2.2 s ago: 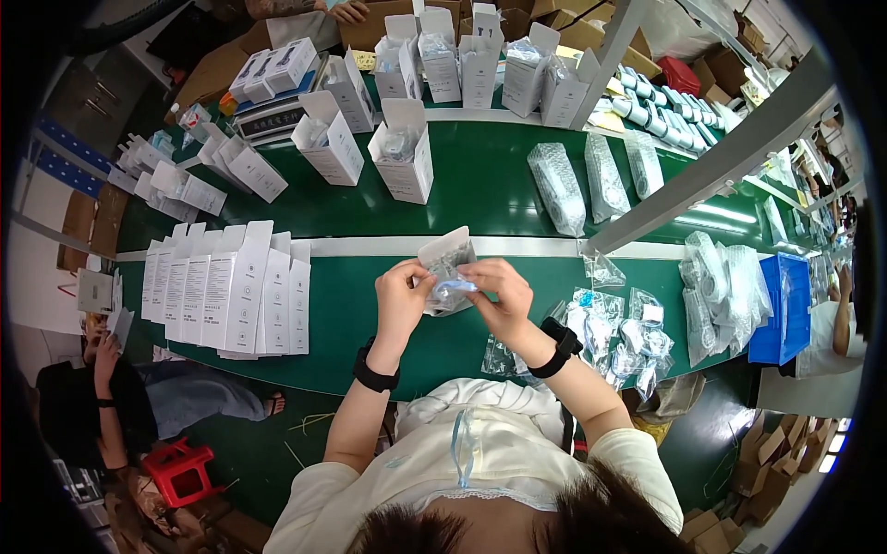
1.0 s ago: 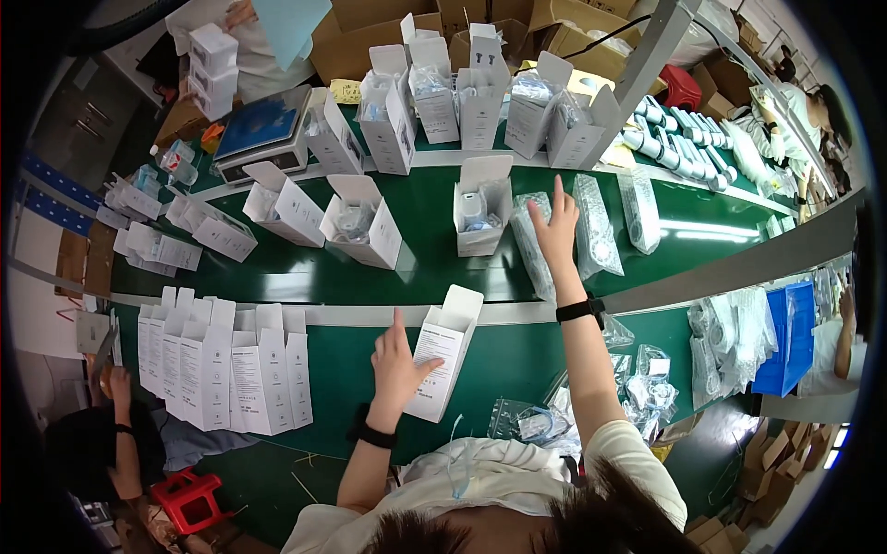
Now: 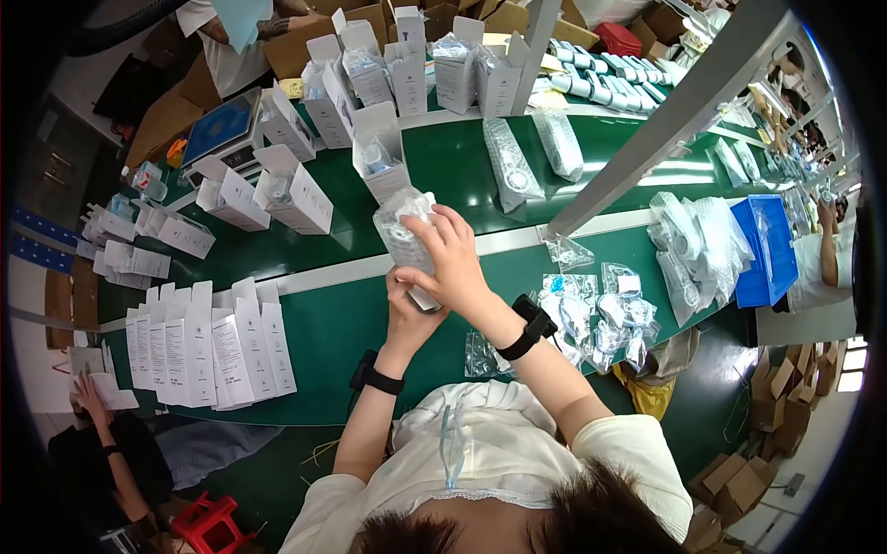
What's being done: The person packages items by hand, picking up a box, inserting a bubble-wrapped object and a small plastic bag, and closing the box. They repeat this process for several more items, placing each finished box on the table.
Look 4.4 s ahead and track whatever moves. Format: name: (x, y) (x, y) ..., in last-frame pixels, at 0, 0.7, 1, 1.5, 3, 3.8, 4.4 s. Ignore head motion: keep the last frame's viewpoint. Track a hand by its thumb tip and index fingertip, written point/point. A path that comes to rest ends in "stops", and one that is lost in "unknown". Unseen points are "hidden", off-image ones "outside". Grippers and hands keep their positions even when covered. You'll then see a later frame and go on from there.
white product box: (419, 284) (421, 294) (428, 293) (435, 285) (409, 155) stops
white product box: hidden hidden hidden (248, 351) (411, 292) (467, 241) (481, 261)
bubble-wrapped device: (407, 233) (421, 301) (433, 300) hidden hidden hidden hidden
bubble-wrapped device: (511, 163) (511, 163) (511, 163) (511, 163) (475, 183) (541, 212) (527, 267)
small plastic accessory bag: hidden (577, 314) (566, 291) (434, 295) hidden hidden hidden
left hand: (447, 298)/(403, 278) (437, 325)/(388, 296) (429, 315)/(425, 297) (426, 309)/(432, 289) (416, 286)/(396, 262) (475, 273)/(436, 256) (495, 303)/(457, 285)
right hand: (412, 261)/(419, 216) (583, 317)/(593, 301) (577, 285)/(576, 267) (465, 320)/(440, 317) (469, 169)/(479, 142) (568, 206)/(579, 179) (497, 291)/(490, 258)

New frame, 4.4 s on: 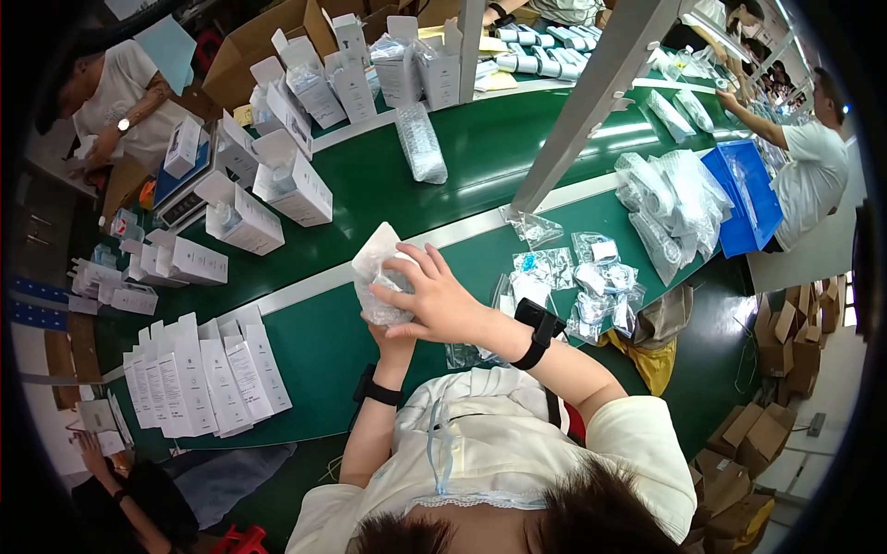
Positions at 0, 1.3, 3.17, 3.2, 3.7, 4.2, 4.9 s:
white product box: (381, 274) (383, 284) (361, 279) (361, 279) (358, 286) (356, 279) (337, 156)
white product box: (247, 374) (247, 374) (247, 374) (247, 374) (247, 374) (243, 362) (335, 339)
small plastic accessory bag: hidden (432, 304) (384, 309) (380, 308) (370, 292) (369, 287) hidden
left hand: (425, 306)/(381, 295) (411, 312)/(390, 286) (364, 291)/(360, 283) (363, 291)/(360, 283) (364, 291)/(357, 286) (275, 364)/(245, 341) (336, 326)/(310, 305)
right hand: (402, 302)/(385, 271) (452, 293)/(420, 302) (396, 291)/(383, 285) (397, 292)/(383, 286) (404, 306)/(386, 299) (385, 311)/(374, 241) (348, 152)/(338, 134)

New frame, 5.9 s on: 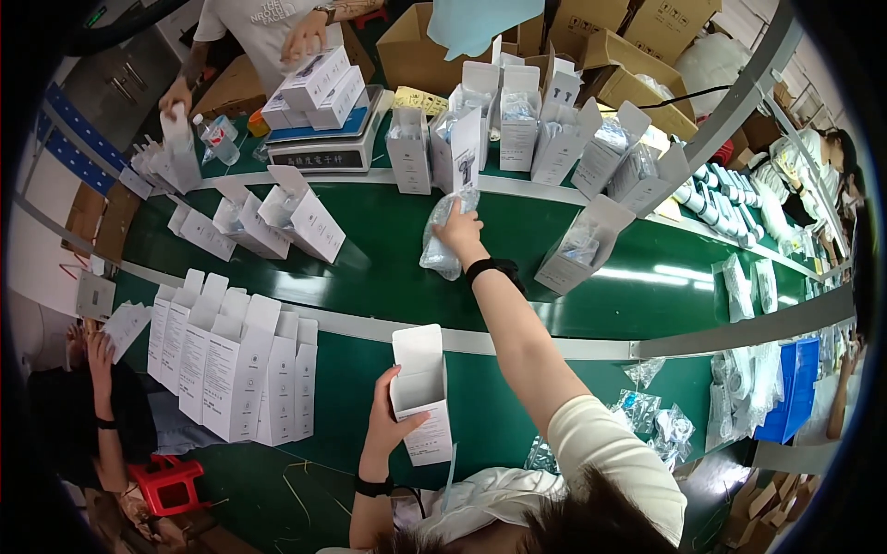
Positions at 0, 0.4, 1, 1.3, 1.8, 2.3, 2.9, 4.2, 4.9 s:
white product box: (421, 396) (455, 380) (550, 380) (502, 379) (510, 382) (504, 375) (504, 375) (575, 238) (501, 249)
bubble-wrapped device: (446, 233) (582, 300) (572, 404) (509, 390) (515, 389) (505, 382) (505, 382) hidden hidden
small plastic accessory bag: hidden hidden (647, 439) (611, 415) (586, 401) (499, 383) (499, 383) hidden hidden
pile of small plastic bags: (638, 427) (638, 427) (638, 427) (638, 427) (638, 427) (638, 427) (636, 409) (638, 401) (638, 401)
stack of empty white boxes: (229, 360) (229, 360) (229, 360) (229, 360) (229, 360) (229, 360) (229, 360) (229, 360) (263, 350)
left hand: (427, 411)/(395, 368) (463, 401)/(426, 365) (548, 415)/(527, 400) (515, 410)/(479, 388) (498, 395)/(490, 392) (475, 400)/(472, 391) (561, 458)/(584, 445) (176, 382)/(172, 384) (194, 368)/(186, 359)
right hand: (438, 221)/(459, 189) (575, 311)/(627, 252) (568, 422)/(577, 406) (605, 426)/(619, 406) (594, 411)/(623, 403) (607, 435)/(630, 409) (611, 430)/(632, 409) (563, 253)/(591, 231) (440, 364)/(444, 334)

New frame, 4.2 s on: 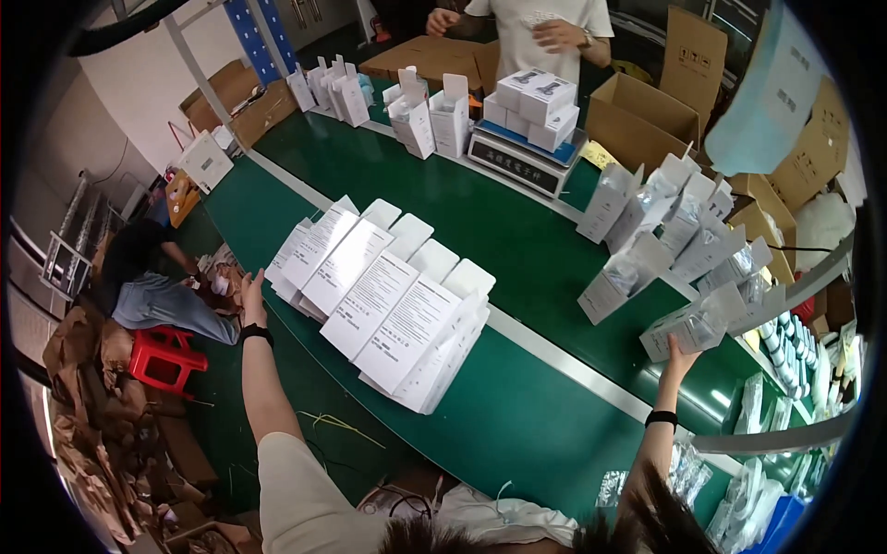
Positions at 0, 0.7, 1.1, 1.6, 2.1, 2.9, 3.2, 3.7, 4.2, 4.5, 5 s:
white product box: (693, 325) (674, 304) stops
white product box: (416, 325) (416, 325) (526, 375) (642, 432) (645, 410) (661, 404) (653, 408) (644, 427) (650, 425) (646, 418) (705, 347)
bubble-wrapped device: (750, 406) (750, 406) (750, 406) (750, 406) (721, 397) (720, 356) (663, 400) (619, 422) (632, 420) (661, 395) (706, 348)
small plastic accessory bag: hidden hidden hidden hidden hidden hidden hidden (664, 453) (702, 439) (647, 438) (647, 438)
stack of empty white boxes: (374, 298) (383, 292) (439, 323) (474, 351) stops
left hand: (261, 271)/(250, 271) (285, 269)/(282, 257) (318, 309)/(314, 284) (577, 476)/(552, 366) (621, 440)/(625, 392) (631, 438)/(633, 411) (628, 441)/(626, 419) (618, 452)/(620, 423) (635, 426)/(636, 419) (638, 419)/(638, 412) (589, 410)/(599, 374)
right hand: (673, 335)/(696, 328) (563, 377)/(576, 355) (525, 372)/(572, 339) (601, 477)/(676, 429) (738, 342)/(752, 347) (766, 354)/(783, 351) (702, 407)/(725, 401) (672, 443)/(686, 429) (713, 448)/(715, 444) (656, 453)/(658, 446) (640, 449)/(675, 424)

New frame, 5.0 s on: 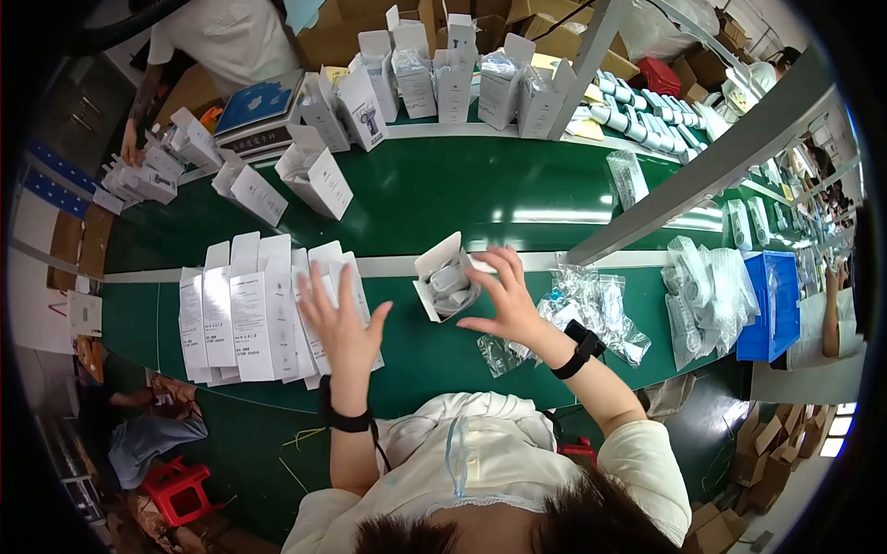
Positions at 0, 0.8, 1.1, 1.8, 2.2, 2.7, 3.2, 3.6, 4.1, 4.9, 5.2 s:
white product box: (327, 298) (448, 313) (451, 310) (491, 251) (471, 287) (465, 286) (475, 285) (466, 275) (470, 281) (470, 288) (495, 178)
white product box: hidden (347, 327) (347, 327) (347, 327) (347, 327) (347, 327) (347, 327) (347, 327) (347, 327) (379, 313) (431, 334)
bubble-wrapped device: (628, 180) (628, 180) (628, 180) (661, 313) (480, 250) (459, 295) (468, 285) hidden hidden hidden hidden
small plastic accessory bag: hidden (505, 349) (505, 349) (505, 349) (505, 349) (505, 349) (541, 294) (471, 283) (471, 293) (469, 297) (488, 179)
left hand: (379, 304)/(351, 270) (437, 316)/(413, 278) (450, 310)/(423, 276) (495, 299)/(466, 269) (492, 297)/(456, 279) (471, 321)/(440, 292) (458, 284)/(450, 278) (451, 279)/(445, 273) (455, 283)/(449, 277) (400, 336)/(384, 294) (413, 321)/(379, 287)
right hand: (465, 310)/(471, 267) (575, 286)/(567, 265) (632, 190)/(644, 184) (687, 310)/(668, 273) (482, 275)/(523, 250) (518, 340)/(518, 318) (539, 297)/(547, 292) (480, 298)/(483, 289) (478, 295)/(486, 287) (467, 330)/(480, 267) (470, 225)/(495, 178)

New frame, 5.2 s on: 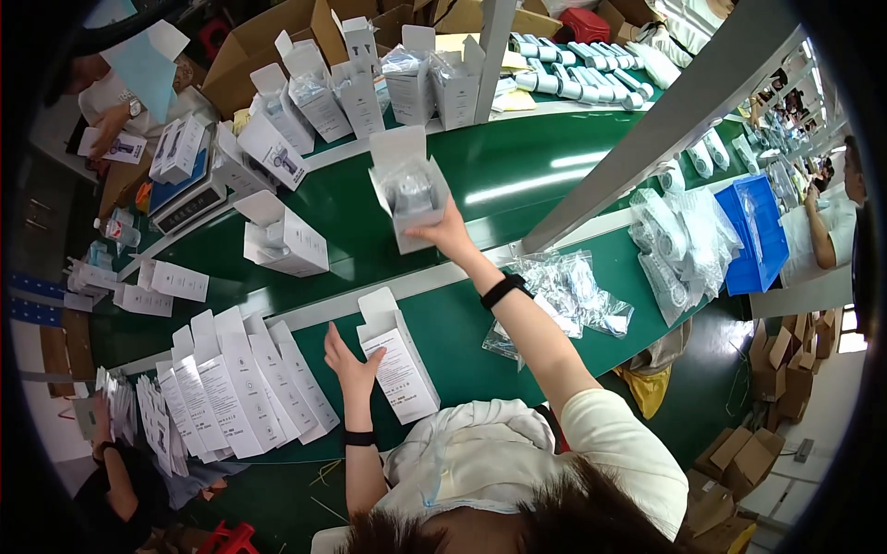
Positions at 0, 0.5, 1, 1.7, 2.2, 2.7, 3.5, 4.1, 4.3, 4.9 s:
white product box: (398, 361) (408, 346) (431, 338) (452, 297) (432, 312) (434, 336) (430, 326) (437, 335) (427, 333) (407, 195)
white product box: hidden hidden hidden (233, 400) (233, 400) (233, 400) (233, 400) (233, 400) (232, 385) (416, 345)
bubble-wrapped device: hidden (657, 232) (656, 227) (642, 266) (453, 328) (439, 341) hidden hidden hidden hidden
small plastic accessory bag: hidden hidden hidden hidden hidden (586, 268) (466, 332) (439, 340) (431, 338) (407, 197)
left hand: (378, 352)/(335, 326) (386, 340)/(362, 314) (414, 331)/(380, 304) (464, 327)/(430, 308) (458, 340)/(414, 333) (440, 358)/(430, 351) (421, 332)/(417, 329) (322, 363)/(289, 341) (262, 396)/(214, 368) (428, 389)/(390, 342)
right hand: (405, 243)/(420, 185) (543, 299)/(544, 277) (648, 226)/(659, 207) (645, 247)/(658, 211) (467, 321)/(463, 297) (577, 276)/(584, 258) (491, 335)/(500, 317) (460, 366)/(448, 327) (442, 366)/(447, 290) (451, 274)/(463, 235)

